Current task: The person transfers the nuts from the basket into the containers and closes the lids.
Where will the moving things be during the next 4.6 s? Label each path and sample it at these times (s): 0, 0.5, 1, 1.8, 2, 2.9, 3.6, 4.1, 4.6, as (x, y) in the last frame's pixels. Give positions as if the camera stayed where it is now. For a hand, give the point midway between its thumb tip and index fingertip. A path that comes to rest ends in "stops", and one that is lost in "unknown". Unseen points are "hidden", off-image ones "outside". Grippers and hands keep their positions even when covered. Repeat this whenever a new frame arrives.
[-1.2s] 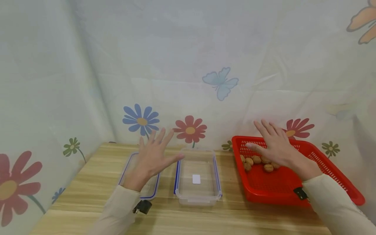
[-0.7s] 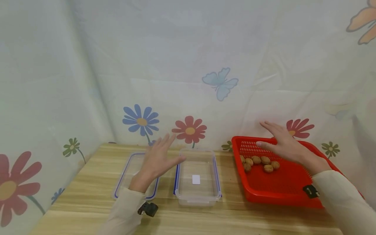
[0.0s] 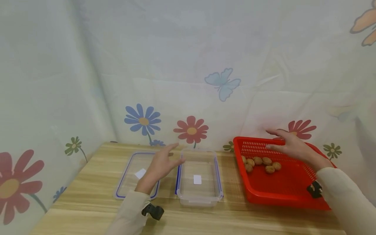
walnut: (277, 166) (277, 166) (277, 166) (277, 166) (276, 164) (276, 158) (263, 138) (250, 137) (235, 143)
left hand: (178, 150) (178, 155) (179, 159) stops
right hand: (259, 138) (261, 145) (266, 153) (267, 162) (268, 162) (269, 157) (257, 137) (246, 137) (233, 142)

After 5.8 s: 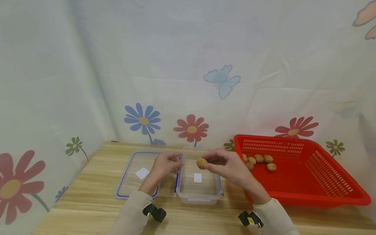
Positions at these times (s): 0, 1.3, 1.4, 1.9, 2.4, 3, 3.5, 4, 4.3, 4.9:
walnut: (202, 163) (187, 186) (187, 186) (187, 190) stops
right hand: (200, 160) (183, 183) (183, 184) (183, 188) (184, 186) (194, 166) (212, 147) (232, 136) (238, 133) (249, 137)

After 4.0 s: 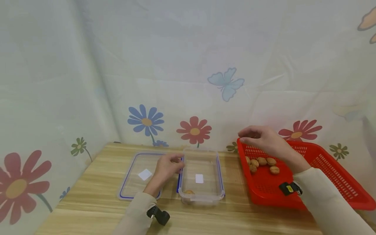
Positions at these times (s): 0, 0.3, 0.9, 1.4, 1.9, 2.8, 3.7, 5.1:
walnut: (274, 170) (274, 170) (274, 170) (274, 170) (274, 170) (273, 171) (269, 164) (238, 150)
right hand: (235, 138) (241, 135) (252, 139) (260, 147) (265, 157) (266, 167) (260, 161) (233, 148)

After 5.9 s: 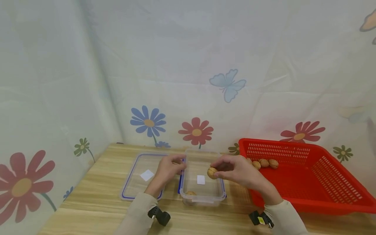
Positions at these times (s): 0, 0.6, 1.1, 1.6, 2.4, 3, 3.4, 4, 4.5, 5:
walnut: (213, 172) (204, 187) (202, 192) (204, 196) stops
right hand: (208, 170) (200, 184) (197, 189) (198, 190) (203, 177) (226, 149) (242, 141) (256, 144) (262, 149) (266, 155)

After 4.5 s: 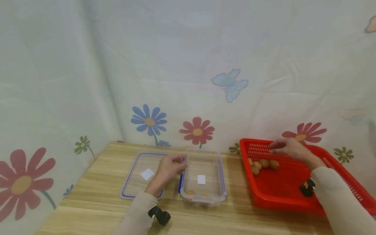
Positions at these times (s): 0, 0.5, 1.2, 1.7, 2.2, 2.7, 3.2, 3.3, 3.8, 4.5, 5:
walnut: (274, 164) (274, 164) (273, 164) (275, 167) (274, 161) (264, 149) (247, 145) (243, 147) (225, 160) (214, 183) (214, 190)
right hand: (263, 150) (267, 156) (266, 161) (267, 163) (266, 158) (256, 147) (241, 144) (238, 145) (221, 159) (209, 180) (208, 188)

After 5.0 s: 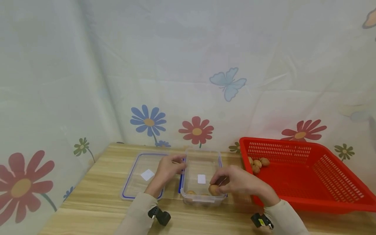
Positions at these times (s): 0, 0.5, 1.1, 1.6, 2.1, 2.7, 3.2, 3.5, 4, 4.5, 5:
right hand: (208, 187) (209, 189) (209, 178) (223, 154) (237, 142) (252, 141) (259, 149) (260, 153) (258, 158) (258, 161) (258, 162)

